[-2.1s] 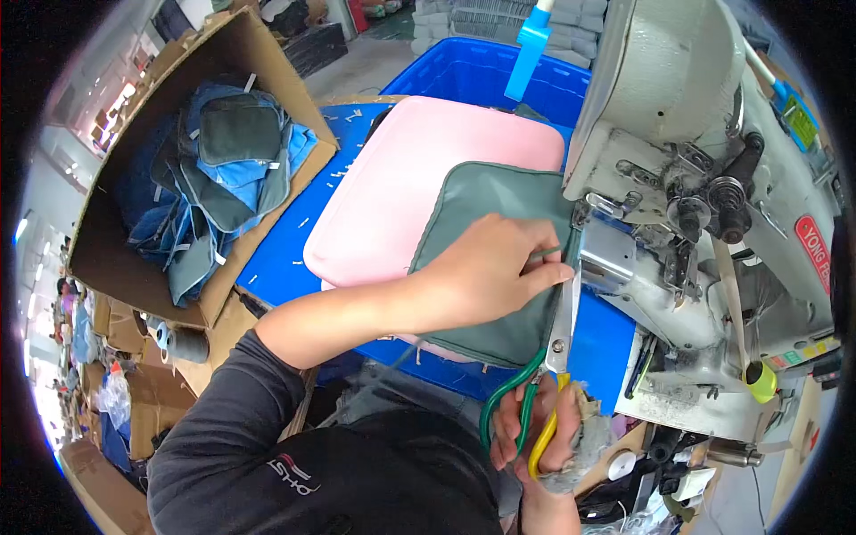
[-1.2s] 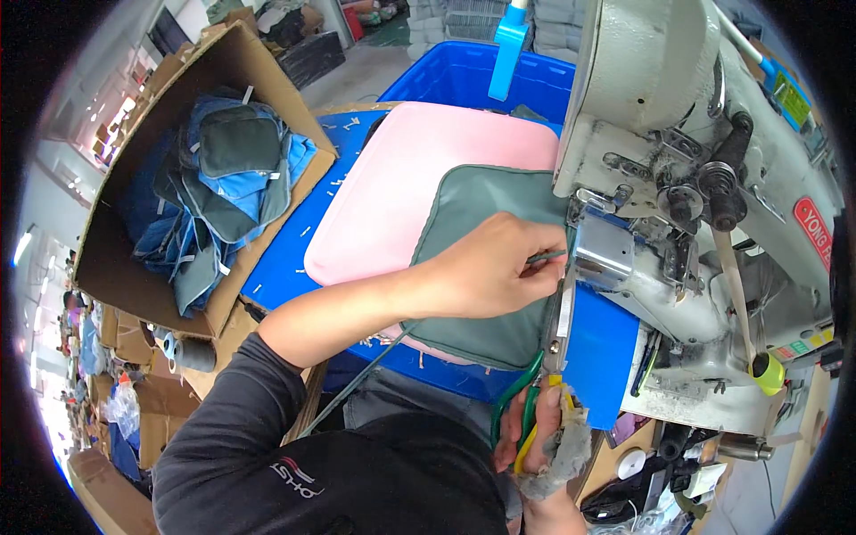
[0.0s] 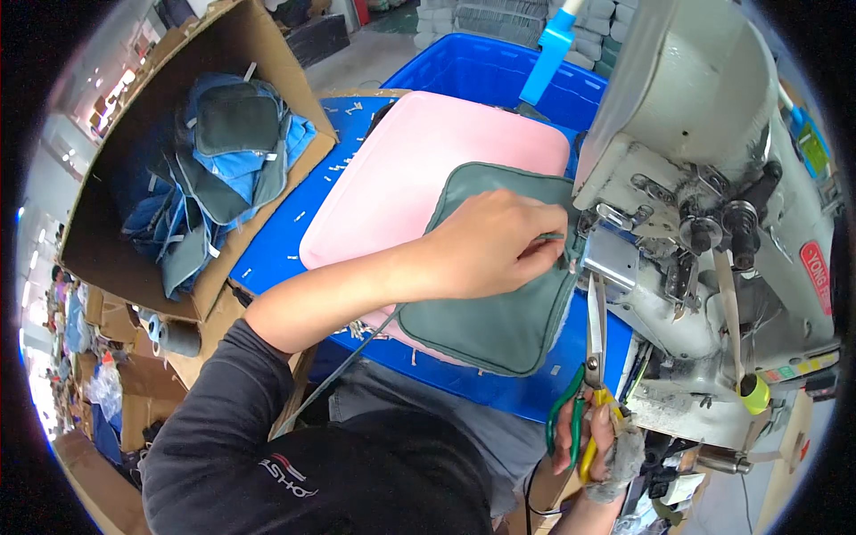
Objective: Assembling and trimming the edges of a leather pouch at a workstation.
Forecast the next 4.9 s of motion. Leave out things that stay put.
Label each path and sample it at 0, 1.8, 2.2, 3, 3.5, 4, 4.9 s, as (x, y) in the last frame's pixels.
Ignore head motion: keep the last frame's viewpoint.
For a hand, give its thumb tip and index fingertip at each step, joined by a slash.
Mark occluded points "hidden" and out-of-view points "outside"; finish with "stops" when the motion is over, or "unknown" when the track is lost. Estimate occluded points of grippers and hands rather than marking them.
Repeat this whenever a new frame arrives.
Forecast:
green and yellow handled scissors: (593, 374) (638, 332) (649, 330) (642, 328) (643, 330) (642, 327) (546, 390)
gray-green leather pouch panel: (492, 274) (495, 243) (493, 234) (495, 284) (496, 278) (493, 277) (489, 262)
long gray-green piping strip: (548, 241) hidden (549, 343) (363, 351) (361, 347) (356, 342) (348, 360)
left hand: (550, 245)/(549, 237) (537, 359)/(550, 334) (538, 353)/(552, 319) (574, 246)/(577, 237) (563, 244)/(559, 240) (573, 238)/(568, 231) (566, 284)/(549, 287)
right hand: (602, 396)/(571, 392) (638, 370)/(663, 348) (648, 374)/(675, 348) (641, 370)/(670, 344) (636, 374)/(670, 354) (635, 374)/(669, 352) (590, 365)/(607, 341)

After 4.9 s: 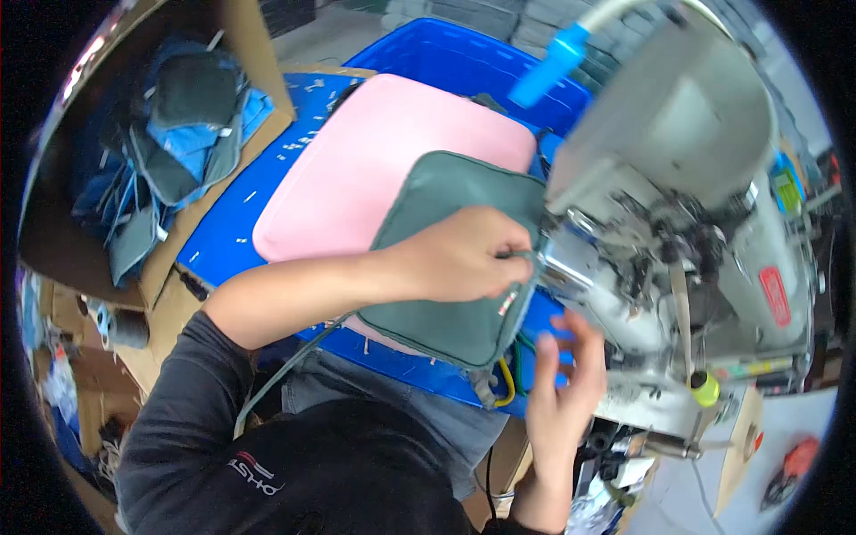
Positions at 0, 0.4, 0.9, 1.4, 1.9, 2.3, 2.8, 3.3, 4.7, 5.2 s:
gray-green leather pouch panel: (455, 254) (464, 282) (463, 288) (458, 269) (458, 266) (455, 267) (455, 269) (455, 266) stops
long gray-green piping strip: (305, 350) (356, 313) (330, 337) (323, 343) (310, 367) (312, 365) (322, 363) (330, 358) (346, 354) (325, 362)
left hand: (531, 283)/(513, 284) (521, 250)/(505, 262) (507, 261)/(554, 250) (534, 267)/(539, 257) (538, 261)/(537, 252) (542, 261)/(535, 253) (552, 251)/(531, 249) (539, 263)/(511, 279) (538, 265)/(506, 285) (511, 270)/(513, 262)
right hand: (546, 361)/(563, 338) (532, 269)/(551, 265) (526, 304)/(539, 303) (530, 294)/(538, 286) (544, 278)/(555, 270) (545, 275)/(543, 274) (541, 276)/(543, 277) (541, 275)/(530, 277) stops

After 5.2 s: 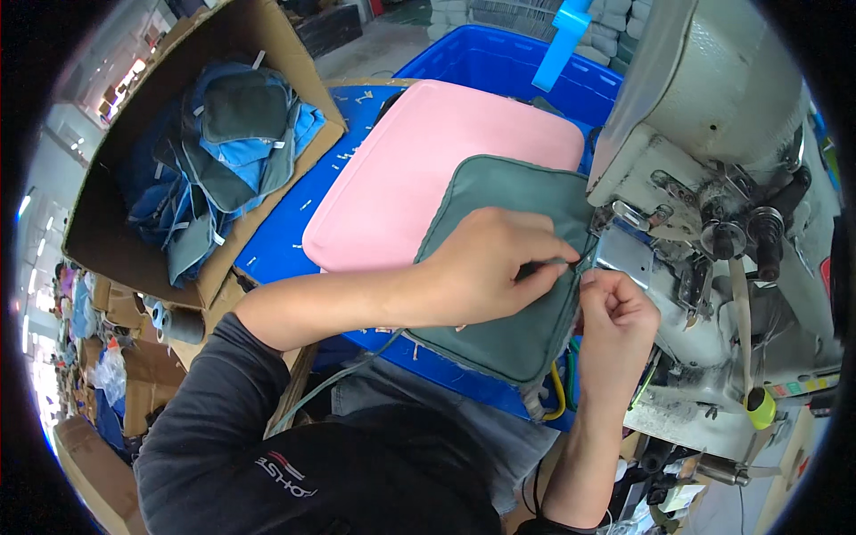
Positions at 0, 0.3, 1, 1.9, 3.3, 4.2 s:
green and yellow handled scissors: (551, 388) (551, 388) (551, 388) (551, 388) (578, 381) (522, 397)
gray-green leather pouch panel: (498, 265) (502, 260) (504, 258) (511, 215) (484, 205) (446, 243)
long gray-green piping strip: (358, 364) (334, 356) (329, 355) (319, 357) (308, 359) hidden
left hand: (552, 271)/(555, 262) (539, 289)/(582, 267) (536, 290)/(565, 270) (543, 297)/(566, 268) (477, 304)/(522, 276) (432, 344)/(466, 309)
right hand: (583, 277)/(578, 285) (583, 278)/(579, 288) (571, 291)/(573, 274) (590, 276)/(584, 266) (552, 405)/(588, 390) (545, 334)/(565, 324)

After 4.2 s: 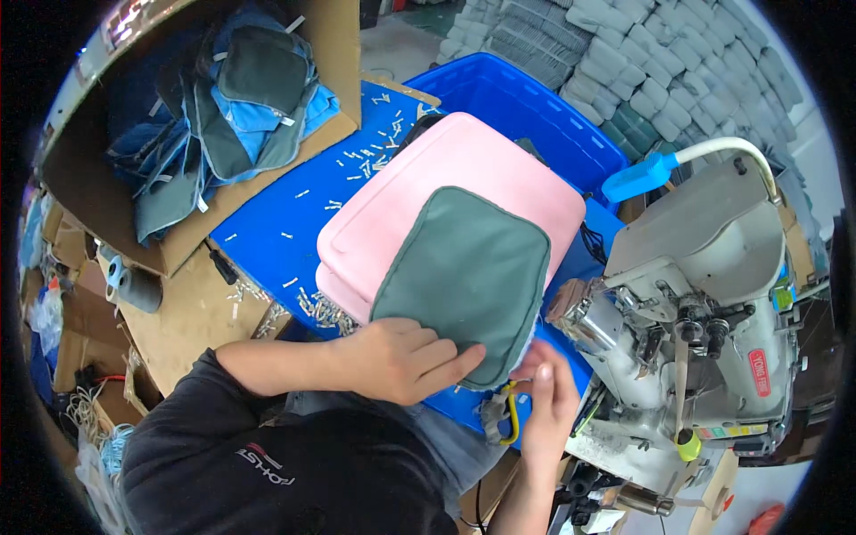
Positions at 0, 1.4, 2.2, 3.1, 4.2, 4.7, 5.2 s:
gray-green leather pouch panel: (464, 281) (399, 339) (501, 104) hidden hidden hidden hidden
gray-green leather pouch panel: hidden hidden hidden hidden (305, 82) (430, 292) (429, 320)
long gray-green piping strip: hidden (257, 347) (330, 239) (507, 360) (479, 340) (524, 354) (497, 352)
left hand: (432, 368)/(474, 344) (352, 289)/(358, 262) (291, 196)/(316, 229) (500, 313)/(471, 326) (282, 5)/(279, 12) (527, 233)/(533, 203) (504, 298)/(524, 291)
right hand: (524, 372)/(539, 365) (510, 327)/(524, 332) (464, 218)/(496, 186) (479, 385)/(475, 389) (476, 380)/(475, 379) (526, 390)/(514, 394) (493, 385)/(496, 391)

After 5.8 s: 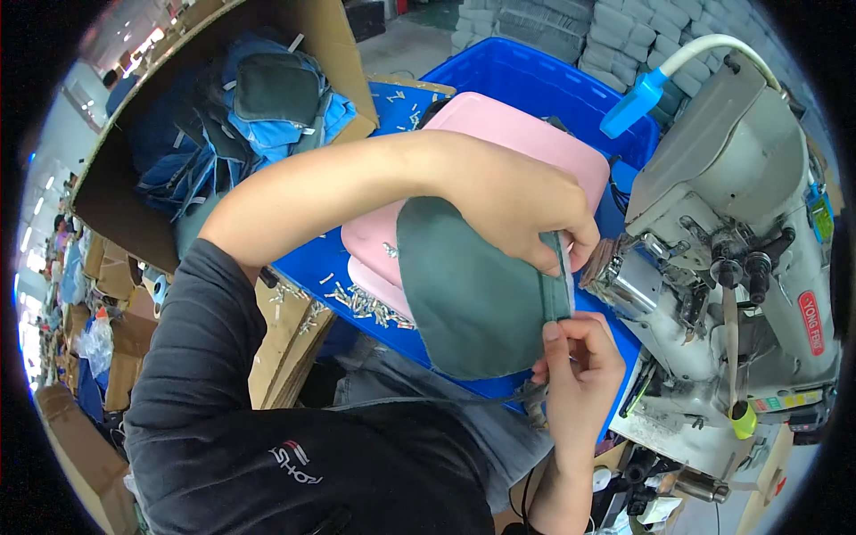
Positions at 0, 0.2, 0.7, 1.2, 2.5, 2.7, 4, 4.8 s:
gray-green leather pouch panel: (479, 288) (482, 296) (491, 303) (482, 284) (546, 249) (534, 248) (524, 250) (524, 250)
long gray-green piping strip: (552, 301) (563, 309) (564, 318) (570, 309) (576, 341) (567, 339) (252, 329) (95, 395)
left hand: (547, 273)/(562, 263) (550, 279)/(550, 273) (550, 292)/(553, 281) (561, 283)/(563, 278) (618, 232)/(646, 226) (618, 211)/(643, 193) (99, 293)/(101, 298) unknown
right hand: (544, 325)/(548, 335) (561, 333)/(561, 345) (560, 341)/(568, 353) (569, 332)/(567, 335) (617, 278)/(599, 285) (615, 275)/(596, 287) (681, 317)/(672, 296) (674, 353)/(663, 337)

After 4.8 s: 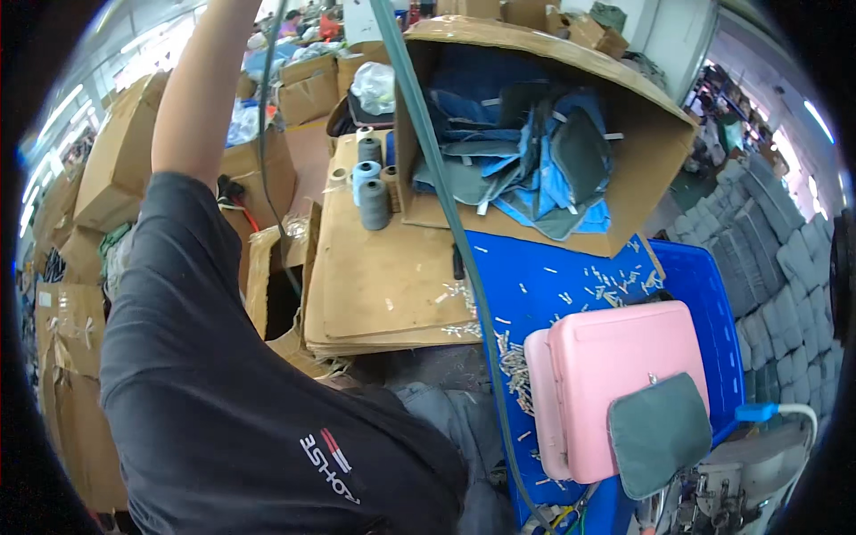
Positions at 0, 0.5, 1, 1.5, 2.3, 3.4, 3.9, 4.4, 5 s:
gray-green leather pouch panel: (658, 432) (658, 432) (663, 424) (671, 426) (678, 425) (680, 421) (660, 419) (654, 422) (653, 424)
long gray-green piping strip: (461, 254) (515, 391) (393, 259) (612, 503) (609, 505) (607, 488) (606, 494) (593, 503) (594, 500)
right hand: outside outside outside (637, 496)/(635, 496) (640, 485)/(643, 482) (631, 472)/(623, 473) (641, 484)/(636, 481) (645, 483)/(638, 480) (640, 492)/(638, 490)

